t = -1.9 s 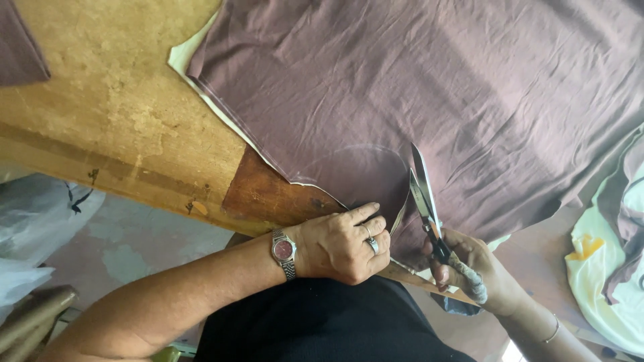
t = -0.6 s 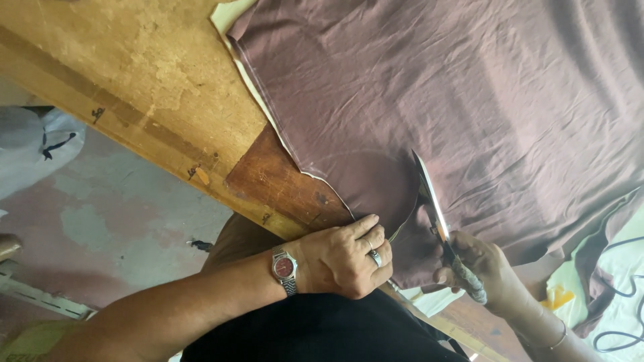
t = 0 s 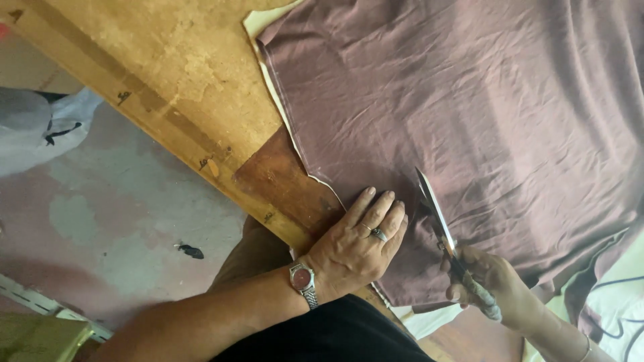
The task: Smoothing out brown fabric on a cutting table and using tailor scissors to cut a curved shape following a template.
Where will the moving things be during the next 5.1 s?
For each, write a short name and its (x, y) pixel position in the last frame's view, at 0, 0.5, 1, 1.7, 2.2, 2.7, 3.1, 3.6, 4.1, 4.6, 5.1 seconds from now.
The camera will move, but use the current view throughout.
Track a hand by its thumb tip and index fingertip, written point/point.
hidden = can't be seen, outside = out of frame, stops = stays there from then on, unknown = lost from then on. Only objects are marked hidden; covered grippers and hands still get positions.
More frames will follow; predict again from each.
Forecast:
tailor scissors with wrapped handles: (447, 242) (453, 227) (458, 224) (465, 212) (468, 207) (477, 200) (481, 187) (489, 176) (493, 172) (483, 164) (483, 153)
left hand: (389, 227)/(407, 216) (382, 225)/(403, 220) (380, 223)/(398, 218) (383, 225)/(396, 222) (387, 225)/(391, 228) stops
right hand: (447, 288)/(446, 273) (461, 267)/(450, 254) (464, 265)/(457, 246) (474, 258)/(473, 240) (491, 238)/(473, 226) (490, 236)/(480, 216) (499, 236)/(477, 201) (511, 219)/(490, 190) (525, 218)/(498, 183) (511, 212)/(482, 179) (527, 197)/(484, 161)

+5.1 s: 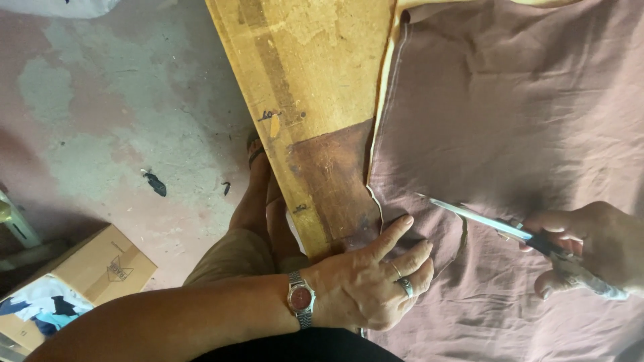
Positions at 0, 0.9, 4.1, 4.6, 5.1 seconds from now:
tailor scissors with wrapped handles: (521, 236) (516, 223) (462, 274) (456, 355) outside
rounded brown and white fabric cutout: hidden hidden (424, 217) (422, 216) (404, 221)
left hand: (411, 280)/(421, 275) (414, 278)/(419, 274) (419, 242)/(392, 267) (416, 280)/(431, 272) (408, 199)/(409, 188)
right hand: (545, 300)/(520, 245) (533, 285)/(517, 228) outside/(466, 268) unknown

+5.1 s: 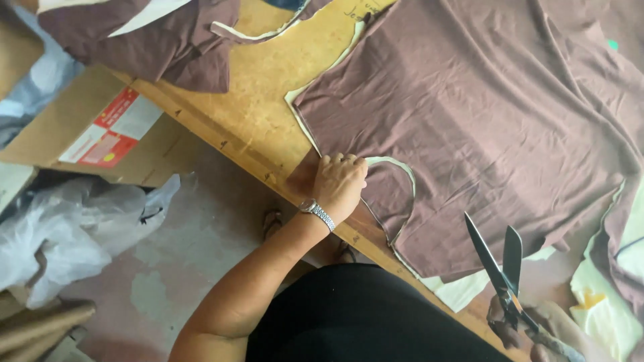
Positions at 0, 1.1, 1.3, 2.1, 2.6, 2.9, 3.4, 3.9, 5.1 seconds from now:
tailor scissors with wrapped handles: (509, 297) (382, 262) (324, 184) (276, 63) (266, 45) stops
large brown fabric panel: (473, 121) (473, 121) (473, 121) (473, 121) (473, 121) (418, 184) (427, 176) (429, 169) (432, 149)
rounded brown and white fabric cutout: (387, 196) outside outside outside stops
left hand: (365, 178)/(359, 173) outside outside (275, 67)/(280, 67) (335, 144)/(328, 144) (339, 162)/(338, 160) (353, 137)/(353, 139) (354, 136)/(355, 139) (323, 127)/(326, 126)
right hand: outside/(607, 330) (346, 295)/(371, 281) (289, 216)/(318, 190) (258, 117)/(267, 116) (346, 185)/(354, 176) (347, 180)/(348, 176) (354, 189)/(359, 181) (349, 156)/(353, 156) (329, 168)/(319, 176)

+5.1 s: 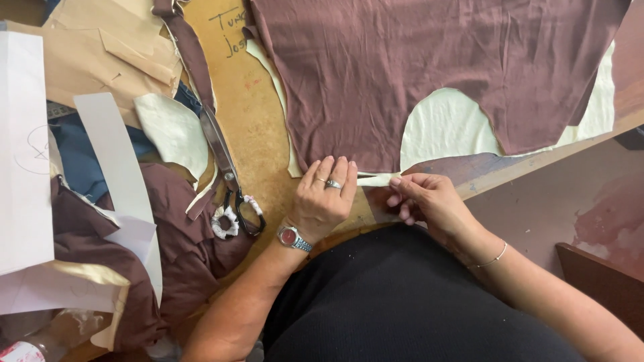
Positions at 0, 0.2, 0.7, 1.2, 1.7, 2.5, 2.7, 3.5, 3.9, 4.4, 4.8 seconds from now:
tailor scissors with wrapped handles: (229, 176) (229, 176) (229, 176) (255, 188) (400, 199) (455, 261) (478, 256) (473, 183) (450, 178) (568, 177) outside
thin white fabric strip: (374, 181) (370, 184) (371, 186) (371, 187) (371, 187) (371, 187) (371, 187) (359, 196) (359, 195) (259, 222) (266, 215)
left hand: (352, 169)/(353, 166) (343, 194)/(343, 192) (272, 189)/(261, 175) (264, 197)/(233, 161) (419, 217)/(381, 173) (456, 261)/(471, 237) (478, 257)/(490, 217) (388, 193)/(390, 208) (388, 196)/(392, 213) (321, 195)/(313, 186) (516, 134)/(518, 150)
right hand: (391, 181)/(389, 192) (391, 191)/(391, 205) (335, 219)/(328, 208) (300, 240)/(288, 219) (434, 238)/(398, 214) (554, 243)/(470, 252) (568, 285)/(467, 271) (515, 214)/(506, 202) (490, 206)/(478, 193) (610, 217)/(579, 207) outside

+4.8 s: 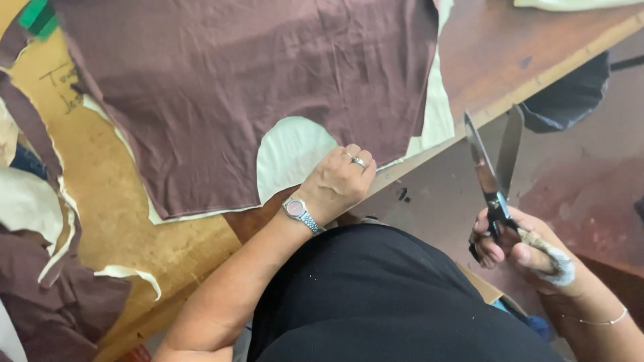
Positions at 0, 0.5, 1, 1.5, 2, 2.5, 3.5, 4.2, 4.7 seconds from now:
tailor scissors with wrapped handles: (496, 204) (445, 279) (441, 268) (428, 222) (428, 224) (427, 222) (166, 266) (47, 266) (59, 242)
large brown fabric panel: (267, 80) (251, 66) (258, 55) (262, 52) (257, 48) (256, 56) stops
left hand: (354, 156)/(361, 170) (340, 158)/(348, 174) (356, 148)/(355, 159) (355, 163)/(350, 165) (342, 115)/(340, 116) (370, 223)/(360, 218) (163, 278)/(170, 244) (67, 268)/(39, 246) (81, 229)/(52, 220)
right hand: (517, 253)/(476, 231) (452, 326)/(427, 298) (444, 307)/(420, 285) (429, 249)/(413, 245) (429, 251)/(413, 249) (429, 253)/(413, 249) (197, 330)/(196, 269) (283, 251)/(267, 227) (383, 152)/(378, 150)

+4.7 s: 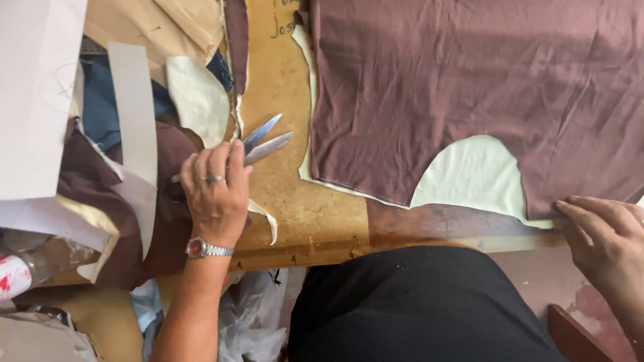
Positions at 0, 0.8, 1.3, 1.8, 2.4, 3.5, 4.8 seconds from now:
large brown fabric panel: (478, 90) (462, 97) (461, 86) (467, 77) (473, 41) (459, 99) (463, 96)
left hand: (247, 158)/(238, 143) (361, 163)/(364, 184) (396, 197)/(379, 175) (404, 198)/(380, 177) (350, 64)/(352, 76) (382, 178)/(375, 197) (393, 186)/(388, 194)
right hand: (559, 210)/(558, 207) (443, 197)/(438, 182) (410, 193)/(413, 186) (407, 186)/(407, 185) (445, 72)/(442, 86) (426, 176)/(415, 167) (416, 202)/(419, 192)

